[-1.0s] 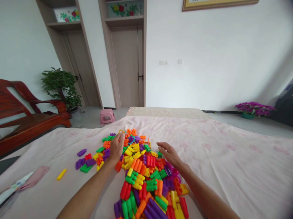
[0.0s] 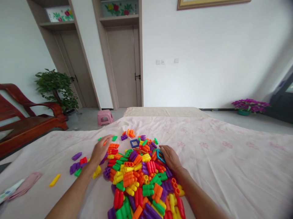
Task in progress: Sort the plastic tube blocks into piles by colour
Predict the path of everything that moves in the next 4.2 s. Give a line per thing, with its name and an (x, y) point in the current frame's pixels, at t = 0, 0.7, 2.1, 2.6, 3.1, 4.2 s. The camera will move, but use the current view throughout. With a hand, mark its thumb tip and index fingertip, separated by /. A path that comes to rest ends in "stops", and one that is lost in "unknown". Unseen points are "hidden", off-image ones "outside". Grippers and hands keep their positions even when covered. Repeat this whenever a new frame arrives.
pile of colourful plastic tube blocks: (141, 178) (142, 177) (143, 178) (146, 171) (143, 168) (143, 164)
left hand: (113, 140)/(116, 138) (132, 145)/(135, 143) outside/(142, 193) (142, 155)/(145, 145) (162, 216)/(172, 206) (132, 144)/(126, 138)
right hand: (162, 147)/(158, 147) (159, 149)/(156, 152) (161, 149)/(158, 144) (161, 148)/(157, 145) (167, 146)/(165, 142) (164, 146)/(162, 142)

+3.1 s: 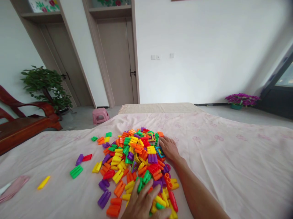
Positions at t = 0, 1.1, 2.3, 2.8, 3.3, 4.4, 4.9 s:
pile of colourful plastic tube blocks: (136, 164) (137, 161) (137, 159) (129, 158) stops
left hand: (153, 211)/(163, 200) (125, 141)/(119, 136) (143, 178)/(149, 172) unknown
right hand: (161, 142)/(159, 138) (157, 142)/(155, 138) (159, 141)/(153, 141) (159, 141)/(155, 140) (157, 141)/(155, 141) (156, 133)/(154, 130) (150, 134)/(148, 132)

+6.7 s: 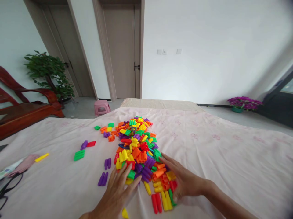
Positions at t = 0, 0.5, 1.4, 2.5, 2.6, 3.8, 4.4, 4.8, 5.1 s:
pile of colourful plastic tube blocks: (137, 152) (136, 142) (133, 139) (130, 140) (130, 140) (127, 139) stops
left hand: outside/(139, 177) (138, 159)/(142, 153) (141, 165)/(142, 163) (115, 163)/(121, 153) (111, 163)/(118, 153) (142, 173)/(148, 160) (124, 146)/(126, 143) (136, 141)/(140, 135) (124, 139)/(127, 136)
right hand: (175, 201)/(162, 158) (151, 159)/(150, 143) (149, 138)/(152, 132) (164, 145)/(161, 141) (167, 146)/(164, 142) (171, 149)/(166, 144) stops

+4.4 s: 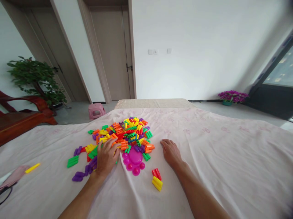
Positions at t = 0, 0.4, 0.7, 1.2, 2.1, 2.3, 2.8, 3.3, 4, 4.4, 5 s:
pile of colourful plastic tube blocks: (121, 138) (122, 139) (122, 139) (117, 143) (117, 141) (120, 140) (128, 142) (128, 142) (127, 145) (130, 146) (126, 142)
pink paw-shaped plastic dish: (135, 159) (135, 159) (135, 159) (129, 156) (136, 156) stops
red double tube block: (157, 174) (157, 174) (157, 174) (153, 168) (155, 160) stops
left hand: (118, 147)/(121, 145) (131, 142)/(134, 136) (118, 140)/(122, 137) (152, 161)/(153, 154) (97, 154)/(94, 147) (110, 145)/(105, 137) (124, 128)/(124, 122) (130, 127)/(130, 126) (114, 128)/(114, 129) (130, 149)/(130, 136) (135, 160)/(138, 155)
right hand: (164, 146)/(160, 142) (164, 146)/(160, 143) (164, 146)/(160, 143) (164, 146)/(159, 143) (162, 147)/(158, 143) (160, 147)/(155, 144) (154, 148)/(151, 146) (155, 145)/(153, 142) (154, 147)/(151, 143) (152, 148)/(150, 147) (154, 148)/(150, 147)

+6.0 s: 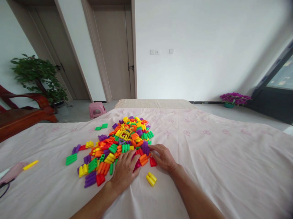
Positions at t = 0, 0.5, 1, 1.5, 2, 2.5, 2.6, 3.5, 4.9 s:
pile of colourful plastic tube blocks: (118, 145) (118, 145) (118, 145) (118, 145) (117, 145) (110, 153) (108, 156) (114, 152) (109, 160)
pink paw-shaped plastic dish: (136, 158) (131, 150) (121, 144) (139, 128) (139, 119) (112, 128) (106, 128) hidden (122, 142)
left hand: (138, 165)/(140, 157) (128, 157)/(133, 151) (108, 137)/(110, 135) (95, 137)/(99, 133) (101, 134)/(105, 131) (104, 128)/(112, 128) (99, 125)/(108, 128) (120, 121)/(122, 122) (109, 160)/(104, 140)
right hand: (152, 153)/(148, 148) (151, 153)/(147, 146) (149, 150)/(147, 140) (147, 128)/(146, 128) (149, 123)/(147, 122) (130, 135)/(127, 134) (128, 134)/(125, 133) unknown

